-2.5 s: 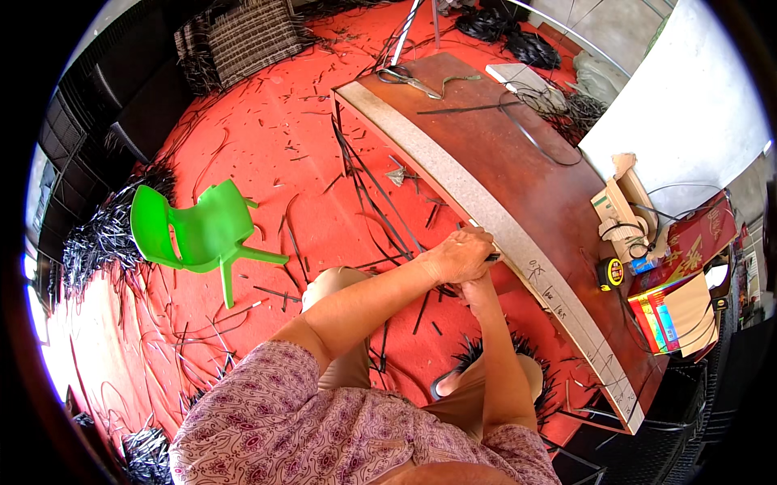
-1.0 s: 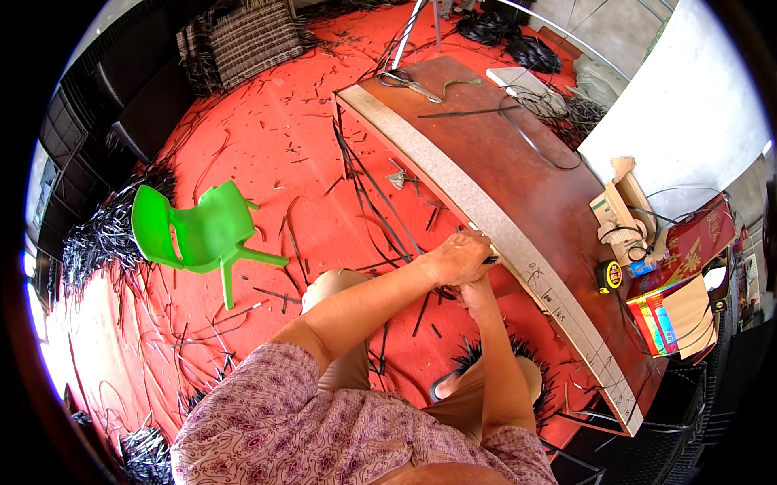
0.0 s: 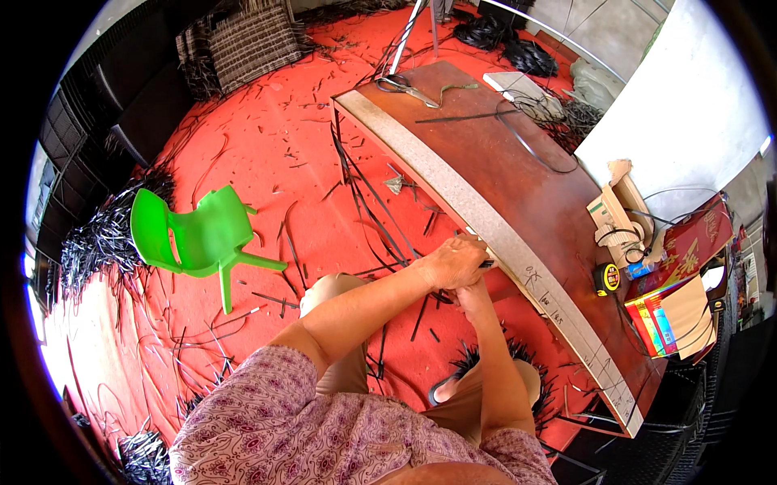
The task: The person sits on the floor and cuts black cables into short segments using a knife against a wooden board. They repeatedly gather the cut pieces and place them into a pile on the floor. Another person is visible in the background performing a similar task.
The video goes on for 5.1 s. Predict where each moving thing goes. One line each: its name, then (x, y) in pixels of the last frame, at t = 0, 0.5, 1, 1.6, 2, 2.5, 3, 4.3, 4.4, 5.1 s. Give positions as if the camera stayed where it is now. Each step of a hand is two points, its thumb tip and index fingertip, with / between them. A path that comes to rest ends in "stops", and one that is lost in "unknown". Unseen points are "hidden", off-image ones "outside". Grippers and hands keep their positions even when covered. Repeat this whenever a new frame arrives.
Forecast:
bundle of black plastic strips: (388, 235) (389, 235) (388, 234) (387, 234) (387, 234) (386, 234) (384, 239) (425, 276) (429, 279) (458, 284)
left hand: (493, 266)/(479, 262) (494, 266)/(479, 262) (493, 265)/(480, 261) (492, 264)/(478, 262) (492, 265)/(478, 261) (492, 265)/(478, 261) (490, 260)/(484, 255) (506, 305)/(508, 336) (515, 317)/(515, 351) (412, 165)/(425, 179)
right hand: (450, 272)/(453, 276) (450, 272)/(453, 274) (451, 269)/(451, 268) (452, 268)/(453, 268) (451, 270)/(452, 270) (451, 269)/(452, 273) (448, 265)/(449, 252) (484, 270)/(477, 272) (487, 272)/(479, 273) (514, 263)/(509, 262)

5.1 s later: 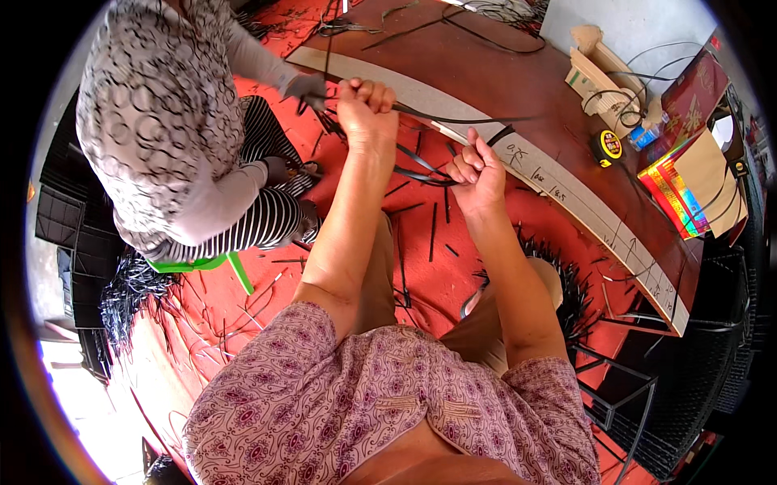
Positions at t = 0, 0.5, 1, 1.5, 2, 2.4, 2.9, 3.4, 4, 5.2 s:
bundle of black plastic strips: (427, 173) (431, 156) (440, 145) (422, 172) (347, 231) (360, 282) (357, 252) (384, 245) (382, 179) (392, 137)
left hand: (345, 78)/(357, 84) (331, 97)/(344, 101) (364, 115)/(373, 121) (367, 123)/(371, 139) (460, 349)/(466, 305) (478, 361)/(469, 338) (466, 330)/(454, 315) (469, 281)/(457, 273) (458, 218)/(450, 211) (466, 173)/(459, 171)
right hand: (481, 137)/(474, 138) (495, 121)/(481, 118) (501, 116)/(488, 119) (497, 129)/(484, 152) (521, 299)/(500, 327) (562, 312)/(539, 338) (541, 275)/(512, 280) (546, 252)/(509, 242) (531, 190)/(513, 193) (511, 164)/(506, 167)

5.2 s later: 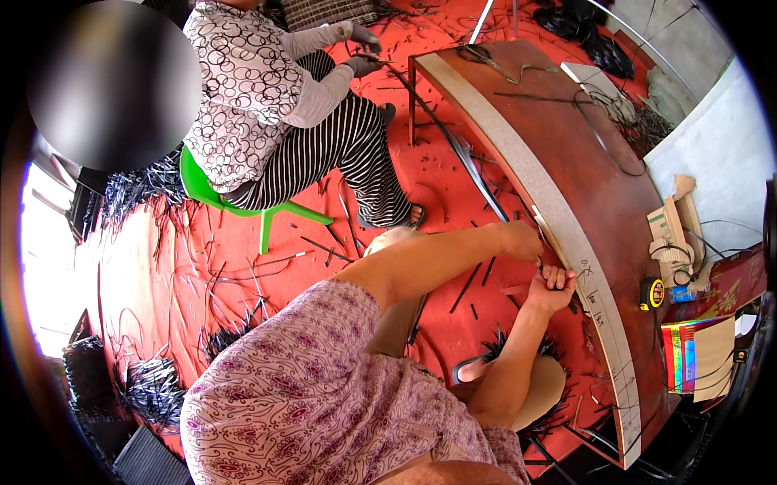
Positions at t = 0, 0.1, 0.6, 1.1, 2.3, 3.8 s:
bundle of black plastic strips: (488, 196) (489, 198) (491, 195) (491, 196) (524, 307) (480, 314)
small bunch of black plastic strips: hidden hidden hidden hidden (432, 50) (512, 219)
left hand: (538, 265)/(530, 258) (537, 265)/(530, 258) (537, 266)/(529, 259) (536, 266)/(529, 259) (520, 180)/(508, 170) (566, 284)/(549, 282)
right hand: (574, 273)/(571, 276) (574, 273)/(571, 276) (573, 273)/(569, 276) (572, 272)/(568, 276) (589, 270)/(576, 287) (525, 274)/(518, 287)

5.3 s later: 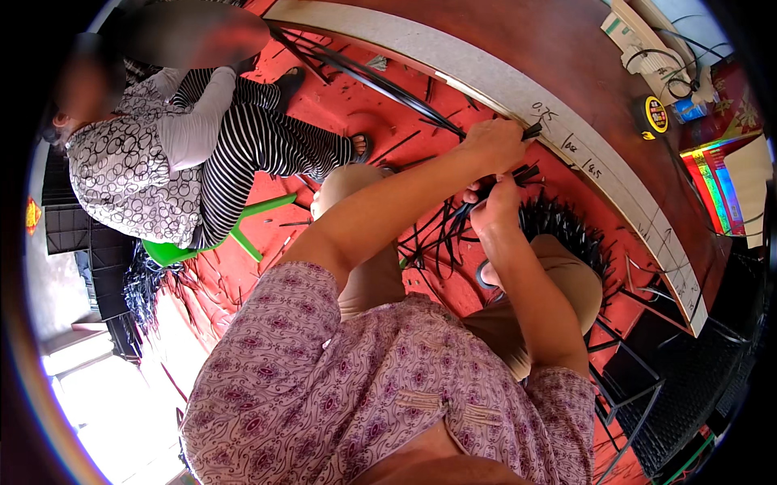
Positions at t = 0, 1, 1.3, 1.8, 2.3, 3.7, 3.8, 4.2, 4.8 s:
bundle of black plastic strips: (467, 209) (466, 218) (475, 199) (447, 179) (446, 181) (488, 196) (490, 197) (477, 202) (474, 206)
small bunch of black plastic strips: (419, 107) (420, 131) (490, 92) (466, 107) hidden hidden hidden hidden hidden
small bunch of black plastic strips: hidden hidden hidden (263, 21) (281, 21) (402, 84) (406, 87) (407, 84) (394, 78)
left hand: (533, 141)/(511, 149) (521, 119)/(512, 140) (511, 99)/(508, 116) (496, 113)/(490, 112) (295, 29)/(265, 7) (497, 134)/(491, 125) (496, 133)/(493, 127) (505, 139)/(500, 137) (501, 146)/(501, 138)
right hand: (495, 160)/(487, 168) (506, 149)/(495, 156) (488, 136)/(490, 138) (474, 125)/(477, 124) (470, 115)/(466, 126) (561, 136)/(546, 145) (560, 137)/(546, 147) (542, 133)/(528, 146) (537, 132)/(519, 140)

